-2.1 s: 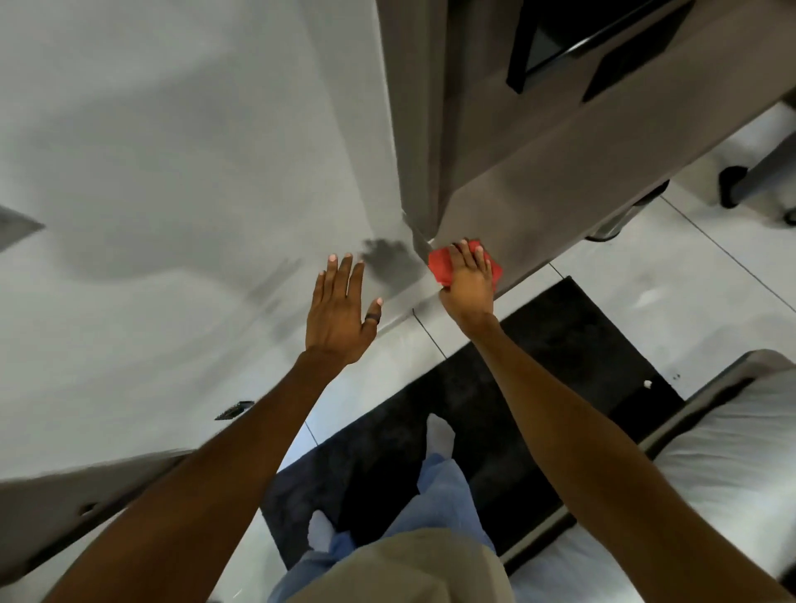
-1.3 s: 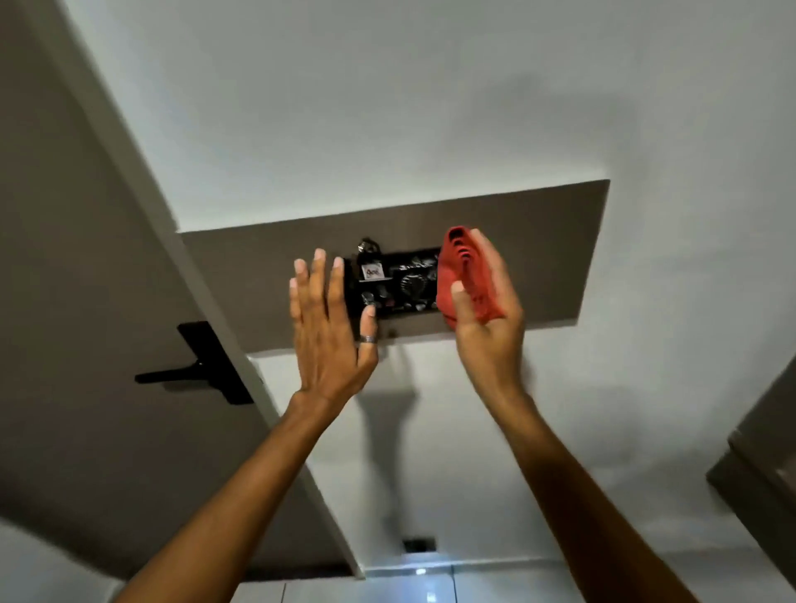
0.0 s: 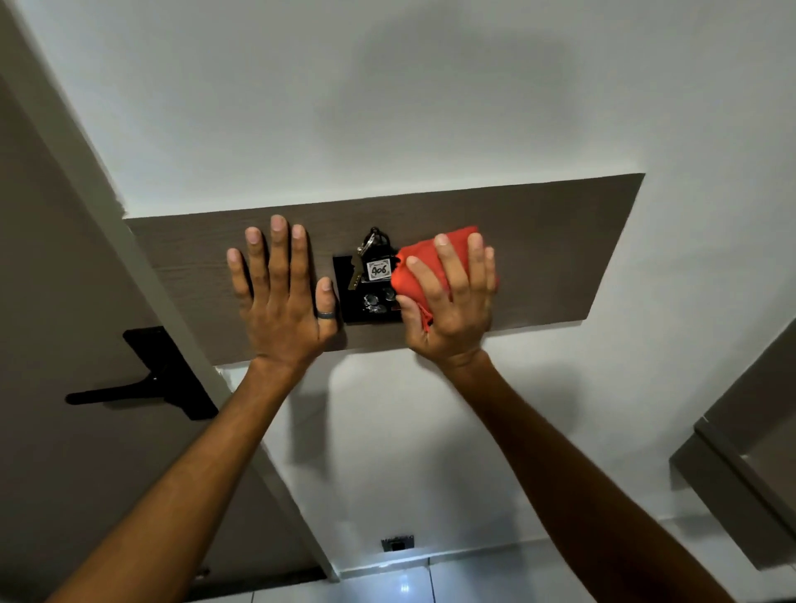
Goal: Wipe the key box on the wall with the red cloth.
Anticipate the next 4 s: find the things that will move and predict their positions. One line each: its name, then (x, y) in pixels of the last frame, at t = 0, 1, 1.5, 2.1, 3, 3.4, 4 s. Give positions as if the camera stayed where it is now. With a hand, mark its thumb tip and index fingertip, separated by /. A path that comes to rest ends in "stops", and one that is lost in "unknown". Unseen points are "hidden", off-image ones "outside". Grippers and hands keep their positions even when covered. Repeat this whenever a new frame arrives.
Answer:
red cloth: (438, 269) (455, 248) (440, 249) (445, 246) (466, 290) (458, 275) (492, 260)
right hand: (404, 281)/(416, 248) (423, 258)/(430, 229) (404, 251)/(408, 225) (402, 252)/(417, 217) (436, 302)/(443, 271) (417, 290)/(424, 256) (464, 263)/(468, 248)

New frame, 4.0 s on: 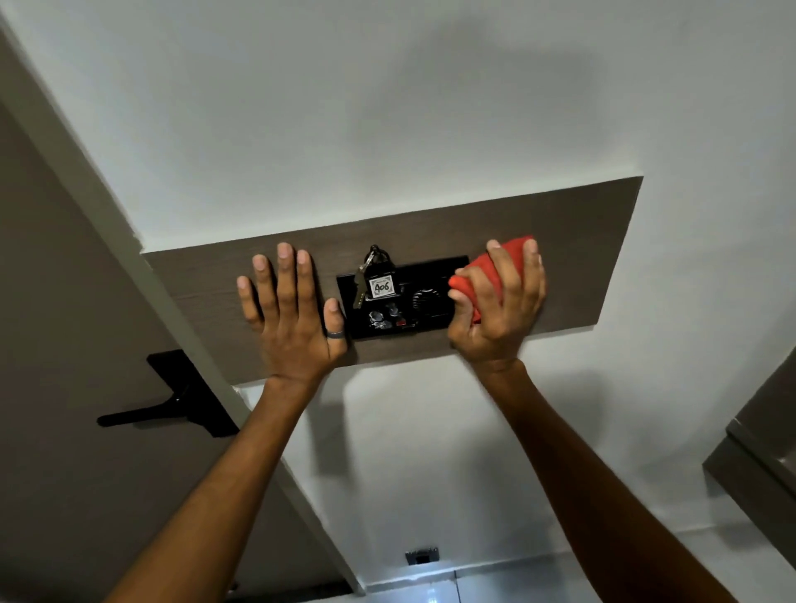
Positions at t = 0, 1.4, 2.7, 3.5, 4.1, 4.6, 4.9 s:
red cloth: (494, 272) (462, 294) (394, 311) (438, 319) (453, 314) (487, 309) (449, 265)
right hand: (465, 276)/(469, 261) (429, 312)/(431, 278) (357, 313)/(371, 286) (423, 332)/(398, 317) (425, 327)/(420, 304) (467, 326)/(454, 301) (410, 275)/(421, 239)

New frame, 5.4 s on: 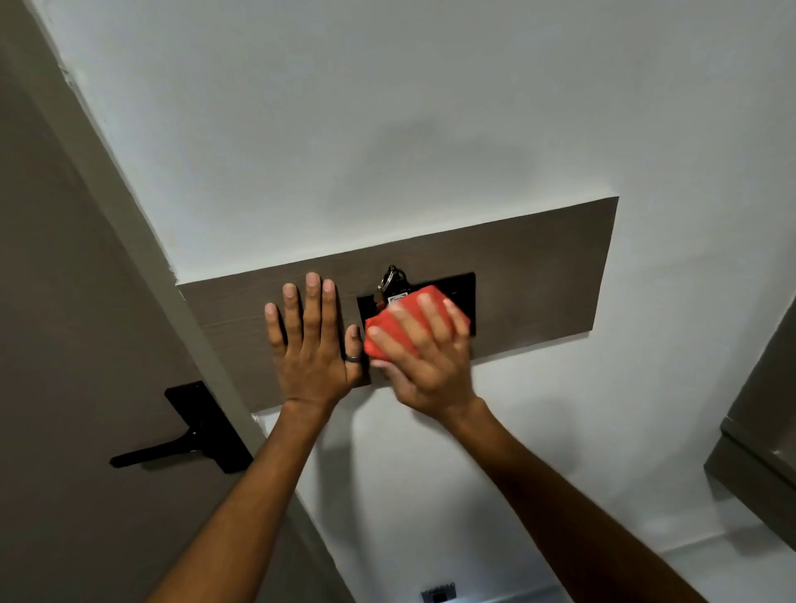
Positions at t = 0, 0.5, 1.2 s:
red cloth: (414, 321) (467, 297) (610, 462)
left hand: (346, 322)/(317, 281) (345, 322)/(316, 281) (559, 441)/(546, 397)
right hand: (380, 343)/(382, 314) (441, 308)/(444, 281) (659, 463)/(594, 439)

